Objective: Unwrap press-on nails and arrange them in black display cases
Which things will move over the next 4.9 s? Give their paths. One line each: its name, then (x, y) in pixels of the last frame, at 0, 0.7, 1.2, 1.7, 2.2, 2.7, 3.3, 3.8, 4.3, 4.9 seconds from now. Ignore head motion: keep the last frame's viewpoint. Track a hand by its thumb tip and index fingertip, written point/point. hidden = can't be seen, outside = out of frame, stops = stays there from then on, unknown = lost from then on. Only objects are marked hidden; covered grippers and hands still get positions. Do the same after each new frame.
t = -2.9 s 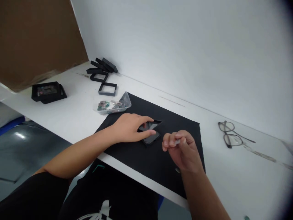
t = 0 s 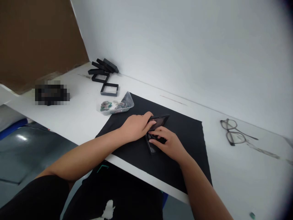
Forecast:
silver-gray press-on nail: hidden hidden hidden hidden (133, 94) (153, 126) (158, 131) (155, 136) (157, 142) (157, 138)
left hand: (154, 122)/(150, 119) (117, 107)/(123, 103) (113, 104)/(125, 100) (121, 97)/(129, 89) (139, 99)/(142, 87) (148, 125)/(155, 92) (146, 128)/(155, 130) (151, 153)/(151, 159) (150, 162)/(148, 161) (151, 147)/(144, 152)
right hand: (150, 139)/(148, 135) (150, 139)/(148, 134) (151, 138)/(148, 134) (151, 137)/(149, 135) (151, 136)/(148, 135) (151, 135)/(149, 134) (155, 136)/(159, 122) (150, 142)/(151, 127) (152, 150)/(147, 134) (156, 142)/(153, 136)

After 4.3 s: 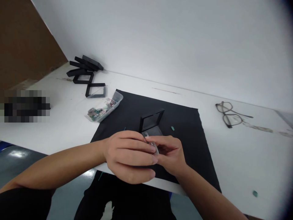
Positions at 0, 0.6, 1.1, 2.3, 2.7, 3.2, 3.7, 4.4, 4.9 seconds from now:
silver-gray press-on nail: (154, 147) (154, 136) (153, 134) (147, 131) (147, 133) (148, 133) (149, 134) (147, 132) (147, 133)
left hand: (150, 171)/(147, 170) (149, 153)/(142, 159) (144, 156)/(147, 141) (141, 147)/(150, 133) (141, 148)/(145, 137) (142, 146)/(144, 137) (141, 145)/(145, 135) (140, 144)/(146, 136) (142, 147)/(146, 137)
right hand: (149, 160)/(142, 139) (154, 140)/(151, 134) (156, 137)/(153, 132) (150, 136)/(147, 129) stops

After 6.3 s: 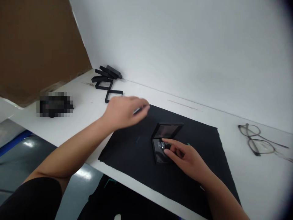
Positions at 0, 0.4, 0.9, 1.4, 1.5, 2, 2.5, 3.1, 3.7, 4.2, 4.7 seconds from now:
grayish press-on nail: hidden hidden hidden (120, 93) (120, 93) (120, 100) (137, 117) (192, 170) (186, 192) (197, 180) hidden
left hand: (144, 109)/(145, 106) (119, 115)/(129, 107) (120, 109)/(130, 101) (124, 95)/(128, 85) (124, 96)/(129, 85) (123, 97)/(126, 88) (131, 99)/(133, 89) (186, 177)/(207, 147) (189, 200)/(183, 173) (185, 164)/(199, 158) (178, 146)/(184, 156)
right hand: (165, 149)/(162, 141) (167, 148)/(162, 143) (165, 149)/(160, 143) (169, 148)/(161, 143) (169, 148)/(161, 142) (169, 150)/(160, 143) (171, 147)/(165, 141) (188, 170)/(190, 176) (176, 192)/(185, 192) (185, 177)/(194, 179) (206, 161)/(201, 166)

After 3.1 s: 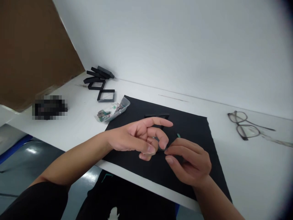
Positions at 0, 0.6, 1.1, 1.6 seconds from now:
grayish press-on nail: (160, 149) (161, 170) (168, 158) hidden
left hand: (156, 155)/(173, 128) (162, 175)/(158, 154) (153, 143)/(170, 140) (151, 130)/(158, 139)
right hand: (167, 153)/(167, 158) (154, 172)/(162, 171) (162, 158)/(168, 159) (179, 142)/(174, 147)

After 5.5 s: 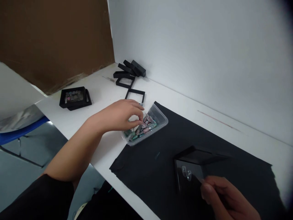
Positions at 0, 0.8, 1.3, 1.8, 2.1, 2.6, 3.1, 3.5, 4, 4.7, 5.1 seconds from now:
grayish press-on nail: hidden hidden (197, 184) (196, 186) (195, 185) (194, 185) (193, 183) (192, 184) (191, 185) (189, 181) hidden
pale glossy press-on nail: hidden hidden hidden (153, 123) (167, 124) (170, 123) (180, 148) (177, 152) (175, 157) (174, 152) hidden
left hand: (139, 121)/(141, 124) (141, 129)/(147, 124) (145, 127)/(151, 124) (150, 122)/(150, 123) (162, 126)/(161, 125) (167, 130)/(163, 129) (169, 146)/(157, 152) (160, 140)/(145, 152) (172, 156)/(159, 156) (172, 150)/(174, 146) (154, 143)/(151, 142)

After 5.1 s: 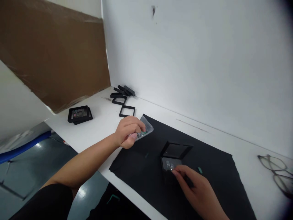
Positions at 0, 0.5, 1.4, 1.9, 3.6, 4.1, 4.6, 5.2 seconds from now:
pale glossy press-on nail: hidden hidden hidden (151, 130) hidden (174, 186) (174, 183) (168, 205)
left hand: (139, 135)/(138, 137) (141, 132)/(140, 135) (143, 132)/(145, 134) (148, 131)/(153, 129) unknown
right hand: (175, 171)/(174, 173) (178, 173)/(176, 173) (178, 173)/(175, 172) (179, 173)/(176, 172) (178, 174)/(174, 173) (178, 174)/(174, 172) (182, 169)/(179, 169) (186, 167)/(183, 166)

